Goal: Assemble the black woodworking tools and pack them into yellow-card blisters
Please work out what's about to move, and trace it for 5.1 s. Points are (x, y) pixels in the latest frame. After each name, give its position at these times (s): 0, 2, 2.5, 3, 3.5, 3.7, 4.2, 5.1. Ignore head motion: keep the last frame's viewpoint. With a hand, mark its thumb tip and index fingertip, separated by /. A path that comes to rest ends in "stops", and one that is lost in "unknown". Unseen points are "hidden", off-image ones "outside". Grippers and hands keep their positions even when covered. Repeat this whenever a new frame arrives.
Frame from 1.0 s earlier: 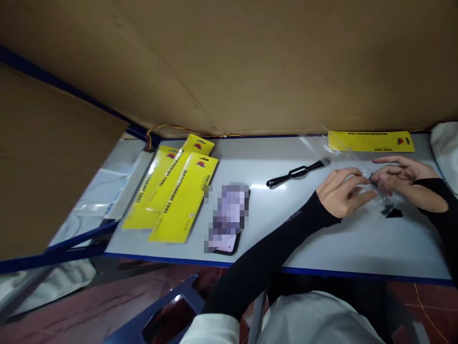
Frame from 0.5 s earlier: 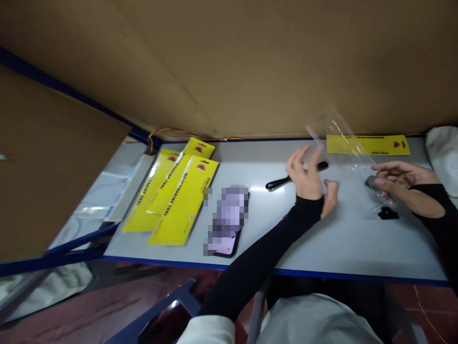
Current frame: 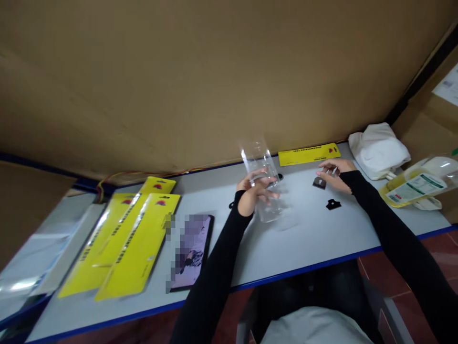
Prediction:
black two-handled spokeshave body: hidden (273, 194) (292, 193) (285, 191) (282, 192) (281, 193) (275, 192) (289, 196)
flat steel blade: (320, 183) (303, 183) (291, 190) (285, 189) (284, 190) (283, 192) (275, 191) hidden
small black cap plate: (333, 204) (333, 204) hidden hidden hidden hidden (331, 205) (293, 196)
right hand: (316, 173)/(318, 170) (298, 181)/(304, 182) (286, 191)/(298, 194) (289, 197)/(290, 191) (287, 198)/(288, 193) (293, 193)/(293, 192) (335, 206)/(330, 197) (287, 202)/(295, 199)

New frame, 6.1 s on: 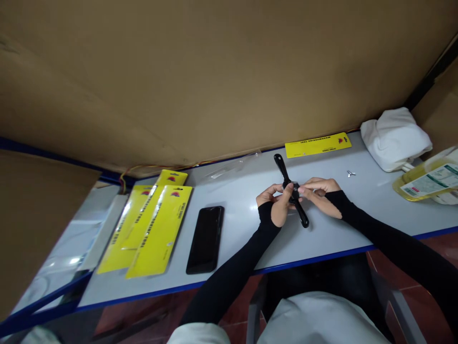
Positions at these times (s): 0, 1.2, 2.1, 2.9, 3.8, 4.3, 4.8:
small silver thumbscrew: (351, 173) (330, 178) (301, 192) (299, 193) (297, 191) (296, 192) (294, 191)
right hand: (300, 188)/(296, 191) (325, 184)/(327, 182) (294, 200)/(308, 200) (297, 201)/(310, 205) (302, 202)/(314, 205) (299, 207)/(303, 206) (299, 205)/(311, 208)

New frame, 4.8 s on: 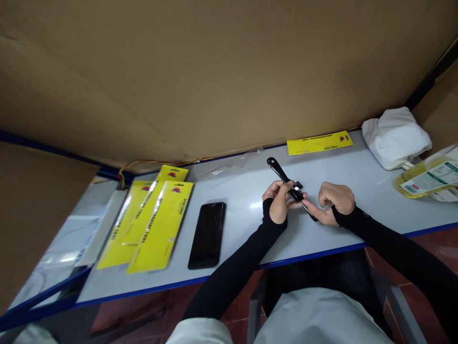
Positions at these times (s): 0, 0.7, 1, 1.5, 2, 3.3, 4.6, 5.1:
right hand: (302, 201)/(313, 204) (299, 202)/(300, 191) (301, 202)/(298, 187) (303, 199)/(313, 202) (299, 201)/(305, 197) (301, 204)/(302, 204) (302, 202)/(305, 197) (307, 194)/(300, 187)

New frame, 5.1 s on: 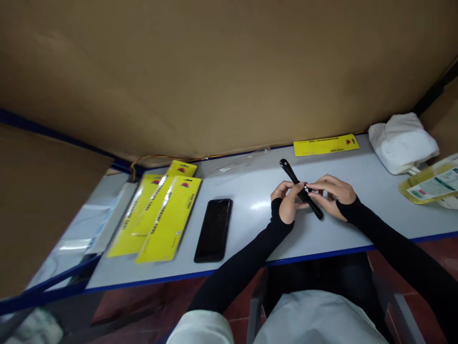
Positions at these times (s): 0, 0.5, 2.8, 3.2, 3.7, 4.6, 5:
black two-handled spokeshave body: (301, 189) (312, 191) (326, 170) (306, 185) (305, 186) (305, 190) (306, 193)
clear plastic blister shell: (242, 163) (242, 163) (321, 196) (307, 191) (306, 190) (303, 192) (306, 195)
small black cap plate: (303, 193) (315, 190) hidden hidden hidden hidden (308, 191)
small silver thumbscrew: (306, 188) (317, 189) hidden hidden hidden hidden hidden
left hand: (306, 184)/(297, 191) (315, 181)/(311, 190) (322, 190)/(311, 186) (312, 181)/(306, 175) (309, 181)/(308, 175) (308, 180)/(302, 176) (309, 181)/(306, 178)
right hand: (313, 195)/(307, 187) (307, 200)/(308, 181) (318, 182)/(315, 170) (311, 196)/(302, 176) (310, 195)/(314, 189) (313, 192)/(313, 191) (310, 197)/(308, 183)

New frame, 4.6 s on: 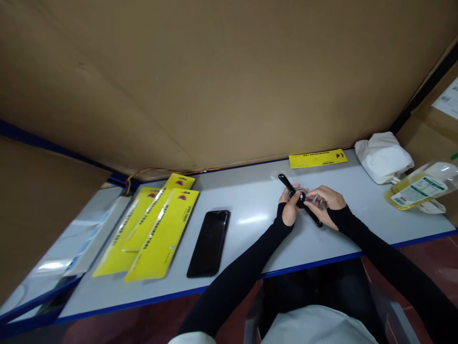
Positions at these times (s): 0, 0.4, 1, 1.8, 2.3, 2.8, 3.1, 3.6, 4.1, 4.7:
black two-handled spokeshave body: (300, 200) (301, 202) (302, 194) (304, 201) (317, 179) (303, 201) (300, 206) (303, 218) (308, 216) (308, 213)
clear plastic blister shell: (298, 201) (301, 203) (300, 200) (301, 202) (295, 211) (299, 215) (301, 208) (303, 224) (307, 222) (307, 222)
small black cap plate: hidden (303, 200) hidden hidden (317, 180) hidden hidden hidden hidden hidden
left hand: (302, 190)/(297, 186) (303, 190)/(301, 188) (306, 192)/(300, 187) (299, 189)/(302, 187) (289, 178)/(309, 189) (311, 211)/(314, 199) (310, 210)/(309, 195) (312, 213)/(321, 209) (315, 213)/(321, 204) (313, 207)/(321, 202)
right hand: (307, 201)/(307, 200) (305, 206)/(302, 193) (307, 200)/(304, 203) (304, 205)/(304, 192) (320, 185)/(315, 177) (308, 204)/(302, 205) (309, 208)/(302, 205) (307, 214)/(307, 208) (306, 206)/(309, 203) (317, 200)/(314, 195)

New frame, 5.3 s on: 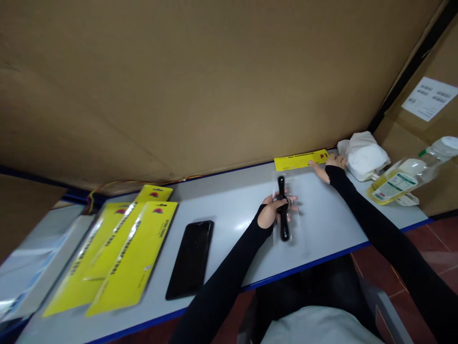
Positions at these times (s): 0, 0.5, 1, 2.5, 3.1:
black two-handled spokeshave body: (283, 207) (259, 194) (235, 189) hidden hidden
clear plastic blister shell: (286, 210) (257, 193) (238, 187) (249, 190) hidden
yellow backing card: (302, 161) (303, 162) (306, 164) (260, 187) (254, 192)
left hand: (290, 200)/(289, 190) (260, 182)/(249, 186) (231, 175)/(225, 187) (252, 180)/(250, 178) (236, 176)/(254, 174)

